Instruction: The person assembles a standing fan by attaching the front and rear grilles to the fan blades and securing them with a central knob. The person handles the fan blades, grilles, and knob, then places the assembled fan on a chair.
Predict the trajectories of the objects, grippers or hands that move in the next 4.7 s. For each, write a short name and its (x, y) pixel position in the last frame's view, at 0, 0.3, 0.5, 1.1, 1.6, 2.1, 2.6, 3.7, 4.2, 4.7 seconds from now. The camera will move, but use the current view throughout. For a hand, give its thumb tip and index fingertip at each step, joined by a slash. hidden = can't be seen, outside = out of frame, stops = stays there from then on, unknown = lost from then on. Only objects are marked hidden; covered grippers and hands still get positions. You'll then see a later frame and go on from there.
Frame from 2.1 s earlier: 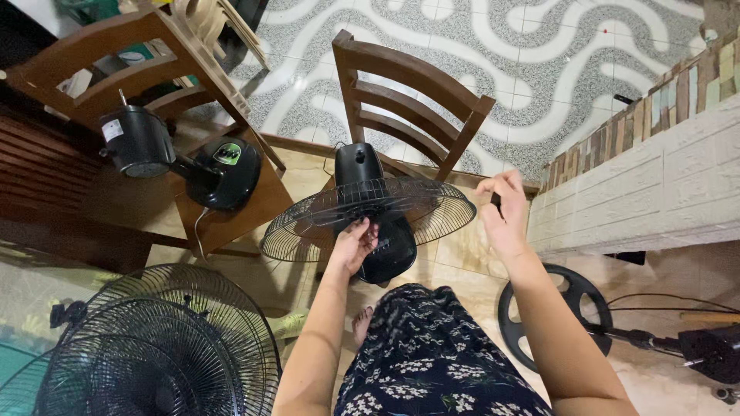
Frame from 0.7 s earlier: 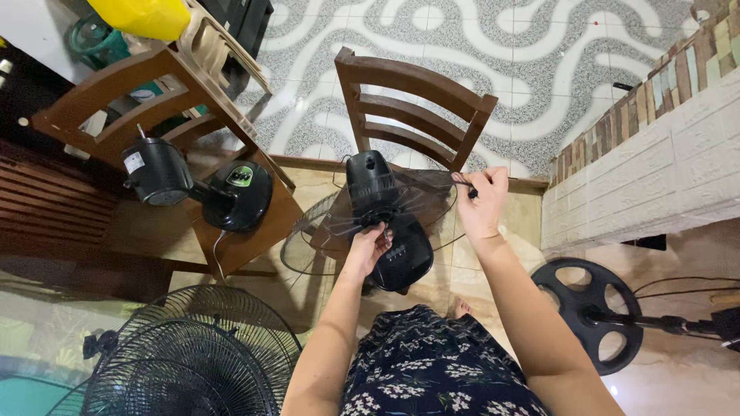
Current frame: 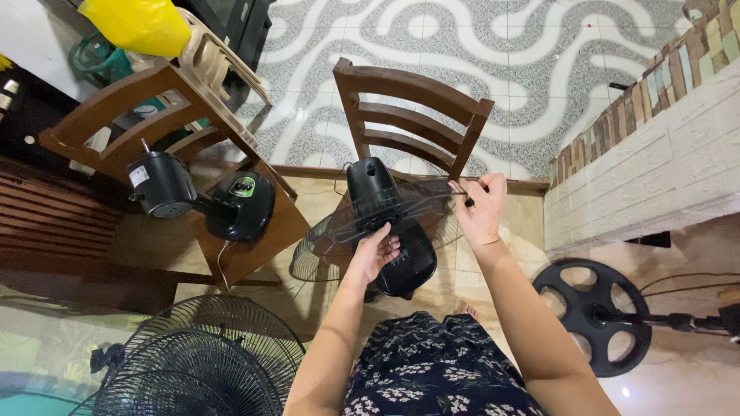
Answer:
black wire rear fan grille: (377, 224) (381, 227) (384, 231) (398, 223) (400, 234) (394, 231) (400, 231) (401, 229) (395, 225) (396, 220)
black plastic lock nut: (468, 201) (475, 200) (495, 237) hidden hidden hidden hidden hidden hidden hidden
left hand: (385, 226)/(390, 233) (374, 221)/(387, 228) (373, 227)/(388, 234) (349, 245)/(329, 210) (325, 262)/(339, 242) (300, 258)/(307, 234) (312, 261)/(321, 243) (313, 261)/(321, 238) (305, 249)/(311, 228) (305, 237)/(310, 216)
right hand: (457, 189)/(461, 186) (453, 192)/(462, 182) (479, 222)/(489, 220) (392, 230)/(389, 231) (387, 234)/(384, 237) (381, 233)/(385, 241) (384, 241)/(386, 243) (384, 243)/(390, 247) (385, 221)/(391, 236) (385, 217)/(386, 234)

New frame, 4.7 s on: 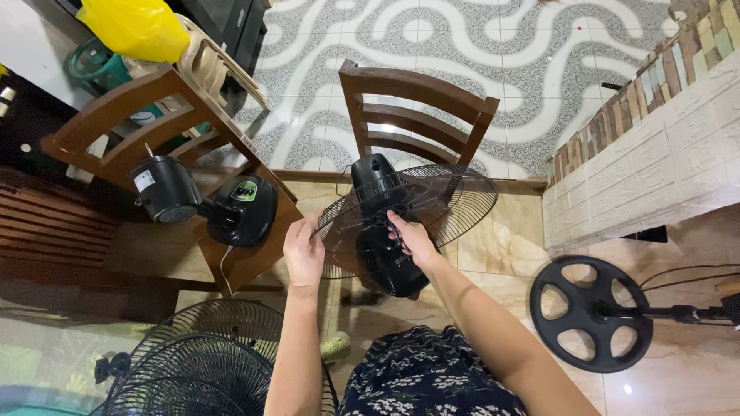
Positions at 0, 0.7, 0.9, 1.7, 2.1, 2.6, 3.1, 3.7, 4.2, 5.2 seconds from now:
black plastic lock nut: hidden hidden (407, 244) (403, 222) (400, 219) (396, 221) (393, 224) stops
right hand: (390, 213)/(391, 231) (415, 235)/(410, 236) (398, 242)/(405, 237) (391, 219)/(409, 216) (383, 216)/(406, 214) (385, 222)/(391, 228) (389, 218)/(388, 225) (396, 217)/(394, 224) (391, 219)/(390, 221) (390, 220)/(395, 218)

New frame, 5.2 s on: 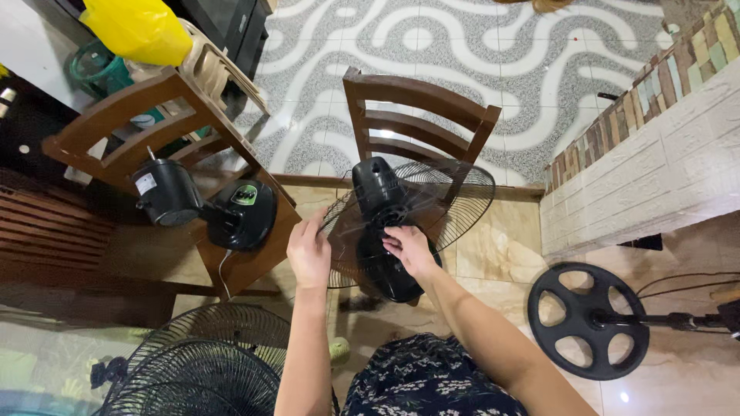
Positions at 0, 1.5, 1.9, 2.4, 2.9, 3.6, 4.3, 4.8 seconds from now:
black wire rear fan grille: (402, 217) (409, 225) (410, 219) (417, 238) (432, 238) (437, 221) (411, 200) (400, 215)
black plastic lock nut: (392, 235) (414, 261) hidden hidden hidden hidden (485, 172) (489, 178)
left hand: (318, 233)/(325, 209) (325, 248)/(334, 221) (321, 252)/(330, 228) (326, 257)/(335, 240) (340, 256)/(347, 242) (350, 207)/(360, 198) (362, 207)/(349, 186) (400, 213)/(405, 215)
right hand: (390, 230)/(396, 228) (411, 240)/(414, 248) (477, 273)/(473, 275) (407, 188)/(414, 204) (412, 198)/(402, 213) (432, 198)/(437, 202) (482, 167)/(477, 155) (475, 179)/(472, 166)

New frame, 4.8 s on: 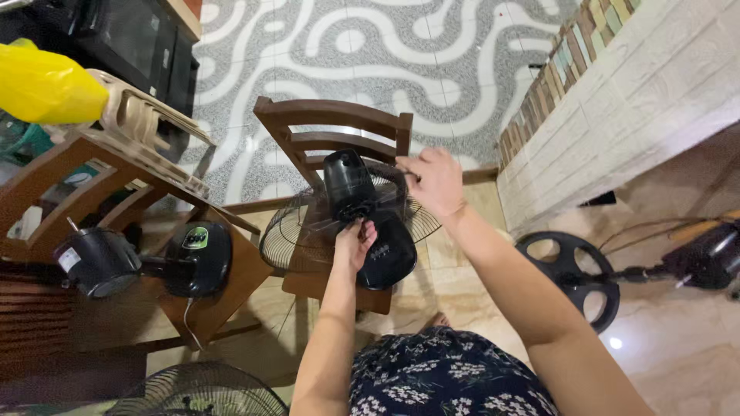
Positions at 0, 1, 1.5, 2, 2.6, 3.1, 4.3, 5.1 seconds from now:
black wire rear fan grille: (353, 222) (350, 210) (358, 215) (356, 221) (369, 217) (367, 227) (265, 325) outside
black plastic lock nut: (419, 169) (429, 180) (414, 168) (422, 177) (414, 244) (441, 253) (412, 296) (323, 350)
left hand: (359, 220)/(364, 221) (363, 217)/(369, 222) (363, 214)/(370, 219) (354, 213)/(375, 221) (360, 216)/(372, 227) (292, 249)/(270, 250) outside outside
right hand: (406, 173)/(399, 161) (416, 169)/(413, 163) (408, 157)/(399, 148) (411, 169)/(405, 160) (401, 257)/(411, 239) (432, 227)/(430, 226) (383, 291)/(370, 294) (295, 343)/(290, 348)

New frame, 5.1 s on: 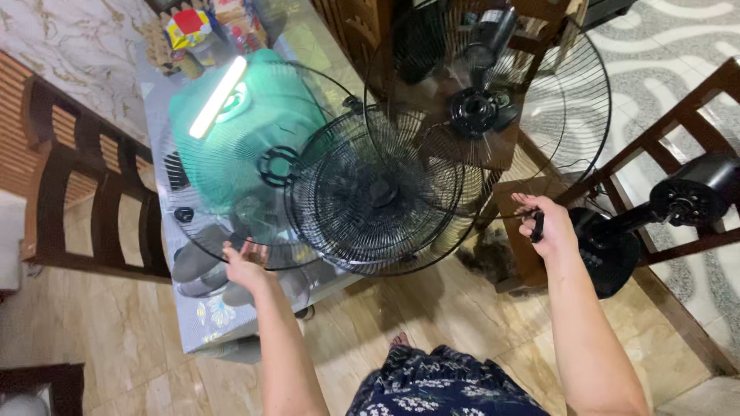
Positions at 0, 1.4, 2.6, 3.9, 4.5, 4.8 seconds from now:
black wire rear fan grille: (483, 110) (645, 31) stops
black wire rear fan grille: (275, 165) (345, 113) (585, 209) (614, 201) (615, 197) (611, 202)
black plastic lock nut: (536, 225) hidden (665, 314) (665, 282) (667, 275) (667, 275)
left hand: (226, 249)/(231, 243) (283, 217)/(287, 204) (496, 209)/(497, 197) (539, 182)/(533, 170) (541, 174)/(533, 166) (568, 173)/(544, 189)
right hand: (532, 199)/(520, 198) (427, 212)/(446, 216) (677, 284)/(688, 272) (692, 259)/(684, 254) (691, 256)/(693, 249) (698, 258)/(698, 256)

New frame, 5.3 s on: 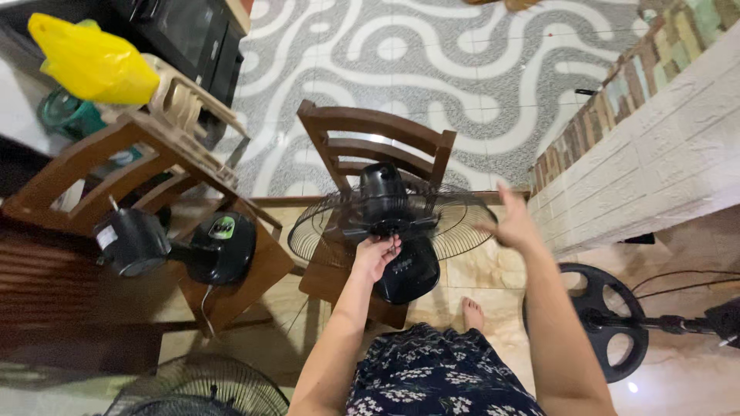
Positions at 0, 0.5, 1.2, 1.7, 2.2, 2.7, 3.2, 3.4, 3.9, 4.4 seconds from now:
black plastic lock nut: hidden hidden hidden hidden hidden (403, 253) (407, 247) (403, 245) (404, 231) (401, 232)
left hand: (391, 240)/(391, 234) (388, 236)/(389, 232) (372, 223)/(388, 232) (370, 222)/(389, 224) (374, 222)/(396, 227) (379, 222)/(400, 224) (385, 225)/(409, 233) (387, 223)/(411, 233) (387, 221)/(400, 230) (375, 226)/(403, 229)
right hand: (474, 222)/(489, 186) (419, 179)/(418, 175) (425, 182)/(410, 170) (419, 194)/(418, 174) (415, 255)/(408, 239) (407, 254)/(406, 242) (408, 252)/(411, 245) (414, 247)/(411, 242) (398, 232)/(417, 230) (394, 228)/(412, 228)

